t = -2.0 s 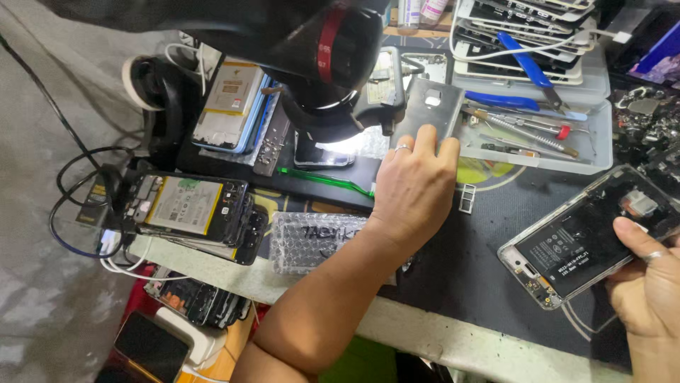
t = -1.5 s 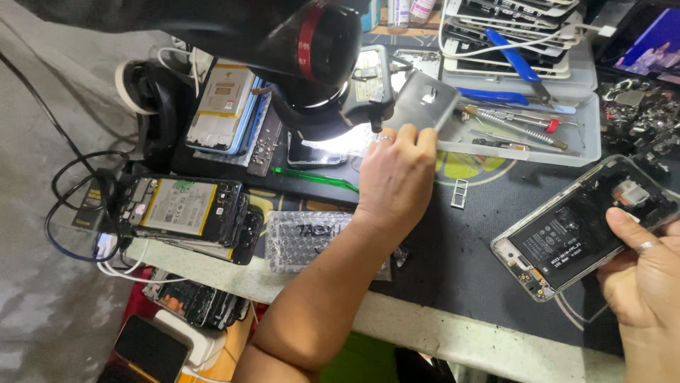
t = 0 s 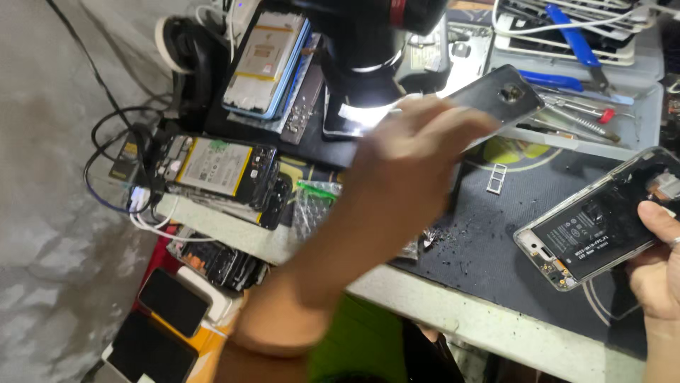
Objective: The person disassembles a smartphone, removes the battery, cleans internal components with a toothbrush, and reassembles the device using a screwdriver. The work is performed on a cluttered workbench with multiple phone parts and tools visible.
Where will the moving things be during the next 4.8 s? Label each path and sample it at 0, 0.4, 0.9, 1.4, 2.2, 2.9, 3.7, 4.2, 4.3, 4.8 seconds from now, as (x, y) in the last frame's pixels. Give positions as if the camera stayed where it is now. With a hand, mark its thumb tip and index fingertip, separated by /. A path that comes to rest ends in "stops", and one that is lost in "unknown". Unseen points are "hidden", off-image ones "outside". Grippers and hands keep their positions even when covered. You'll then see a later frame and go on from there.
translucent gray phone case: (483, 106) (483, 106) (483, 106) (483, 106) (483, 106) (483, 106) (478, 113) (530, 148) (543, 138) (468, 89)
green toothbrush: (324, 194) (378, 207) (517, 294) (528, 252) (527, 252) (527, 256) (460, 165) (509, 217) (511, 215) (470, 151)
left hand: (461, 139)/(479, 132) (364, 211)/(374, 199) (519, 276)/(517, 260) (523, 238)/(522, 228) (513, 241)/(526, 221) (525, 248)/(551, 219) (443, 160)/(443, 167) (488, 198)/(484, 206) (490, 199)/(483, 206) (468, 138)/(454, 146)
right hand: (645, 207)/(645, 193) (640, 212)/(671, 189) (645, 217)/outside (612, 234)/(678, 218) (596, 248)/(612, 233) (571, 255)/(594, 230) (574, 248)/(588, 247) (610, 246)/(617, 239) (617, 235)/(636, 227) (589, 148)/(556, 137)

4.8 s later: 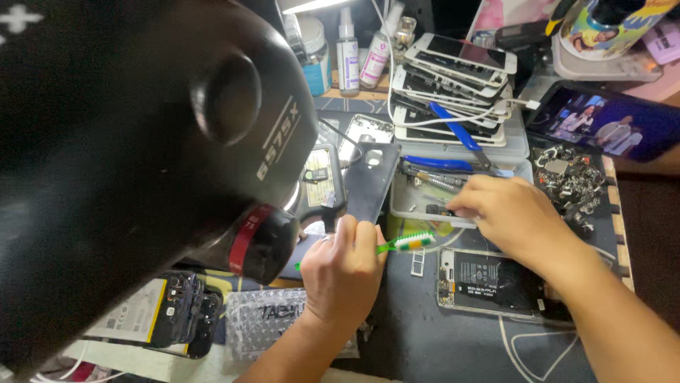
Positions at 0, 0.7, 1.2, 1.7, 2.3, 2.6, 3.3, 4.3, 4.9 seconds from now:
green toothbrush: (380, 249) (395, 235) (386, 240) (387, 257) stops
small black speaker cover: (438, 210) (432, 200) (557, 274) (465, 292) (407, 262) (413, 254) (446, 263) stops
left hand: (377, 231)/(366, 245) (394, 247)/(399, 220) (391, 243)/(392, 232) (460, 315)/(465, 299) (414, 262)/(411, 254) (410, 259)/(411, 247) (443, 290)/(438, 285) (429, 288)/(439, 281) (420, 273)/(432, 267)
right hand: (479, 214)/(452, 206) (445, 204)/(452, 196) (537, 282)/(554, 272) (482, 303)/(483, 289) (467, 261)/(474, 253) (476, 266)/(478, 262) (457, 285)/(460, 280) (524, 282)/(527, 278) (516, 287)/(530, 289)

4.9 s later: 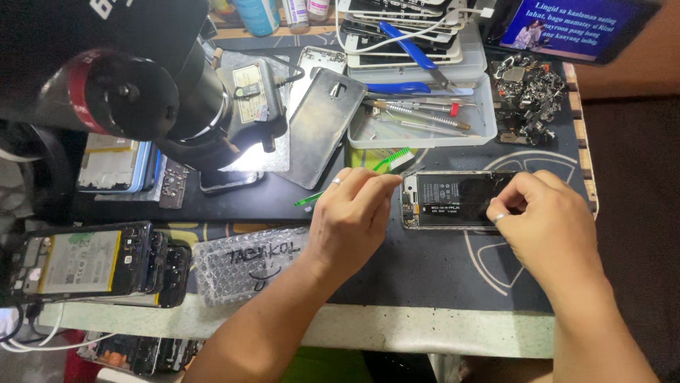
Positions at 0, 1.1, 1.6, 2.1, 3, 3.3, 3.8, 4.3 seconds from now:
small black speaker cover: (408, 172) (394, 173) (400, 184) (405, 189) (404, 186) (401, 184) (401, 185) (411, 198)
left hand: (388, 190)/(397, 180) (385, 193)/(393, 184) (395, 208)/(405, 200) (401, 213)/(409, 206) (400, 211)/(408, 203) (395, 210)/(406, 201) (396, 215)/(410, 199) (417, 249)/(418, 229)
right hand: (492, 206)/(506, 206) (463, 225)/(429, 196) (444, 200)/(452, 195) (444, 201)/(451, 195) (503, 205)/(520, 211) (520, 194)/(539, 201) (437, 218)/(430, 190) (430, 226)/(427, 189)

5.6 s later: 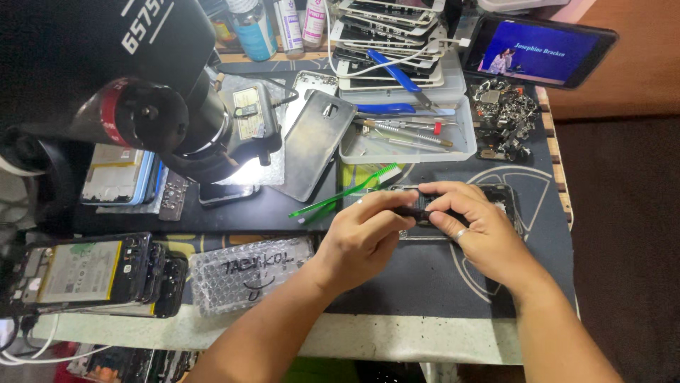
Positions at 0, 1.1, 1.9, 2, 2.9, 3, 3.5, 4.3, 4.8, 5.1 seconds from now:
small black speaker cover: (412, 211) (400, 202) (402, 198) (402, 198) (402, 196) stops
left hand: (399, 223)/(407, 219) (392, 243)/(389, 234) (407, 251)/(398, 233) (408, 249)/(399, 232) (406, 246)/(405, 214) (405, 247)/(403, 215) (404, 250)/(403, 219) (397, 234)/(402, 204) stops
right hand: (430, 217)/(428, 216) (426, 219)/(421, 203) (422, 217)/(417, 189) (421, 218)/(415, 184) (421, 221)/(409, 191) (422, 220)/(410, 190) (421, 220)/(410, 190) (419, 219)/(411, 185) stops

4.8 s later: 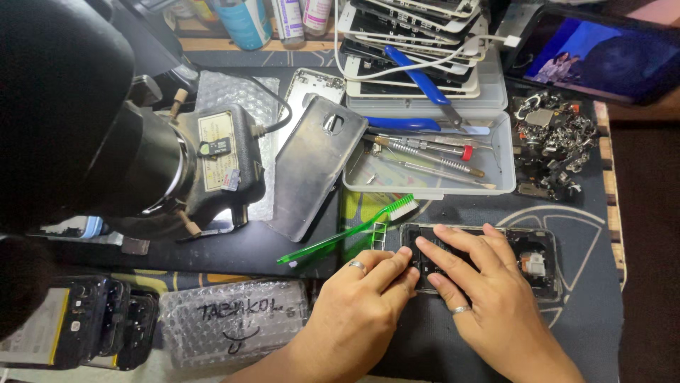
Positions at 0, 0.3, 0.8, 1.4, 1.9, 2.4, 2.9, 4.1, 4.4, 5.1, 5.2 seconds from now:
opened smartphone with black battery: (480, 261) (481, 262) (482, 259) (482, 264) (484, 265) (485, 267) (486, 267) (480, 269) (481, 273) (484, 277) (482, 279)
green toothbrush: (348, 232) (348, 232) (348, 232) (348, 232) (348, 232) (348, 232) (348, 232) (348, 232) (364, 230) (382, 222) (381, 224)
left hand: (408, 297)/(413, 269) (408, 298)/(413, 266) (402, 301)/(413, 268) (406, 298)/(412, 269) (408, 289)/(410, 281) (416, 286)/(415, 251) (405, 284)/(406, 271) (357, 272)/(359, 270) (354, 255)/(362, 235) (377, 254)/(389, 220) (373, 251)/(392, 222)
right hand: (431, 279)/(421, 241) (433, 279)/(420, 238) (434, 278)/(420, 231) (433, 280)/(417, 234) (431, 283)/(418, 235) (427, 289)/(419, 235) (424, 287)/(419, 237) (411, 299)/(422, 263) (410, 300)/(425, 261) (414, 293)/(424, 265) (412, 294)/(423, 266)

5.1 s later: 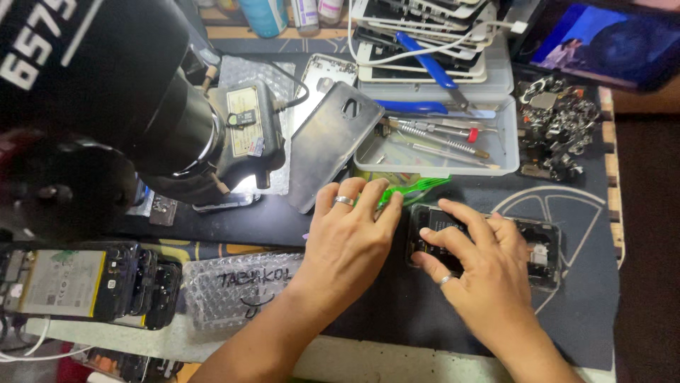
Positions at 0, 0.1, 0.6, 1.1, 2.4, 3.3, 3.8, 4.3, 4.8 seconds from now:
slim silver screwdriver: (445, 155) (445, 155) (445, 155) hidden (370, 281) (394, 334) (398, 326) (395, 325) (403, 287)
left hand: (384, 220)/(395, 189) (381, 217)/(398, 189) (407, 138)/(409, 136) (432, 144)/(430, 141) (388, 277)/(394, 262) (411, 288)/(414, 268) (412, 284)/(413, 264) (417, 270)/(416, 253) (418, 252)/(417, 238)
right hand: (419, 262)/(428, 236) (417, 262)/(427, 237) (425, 251)/(428, 236) stops

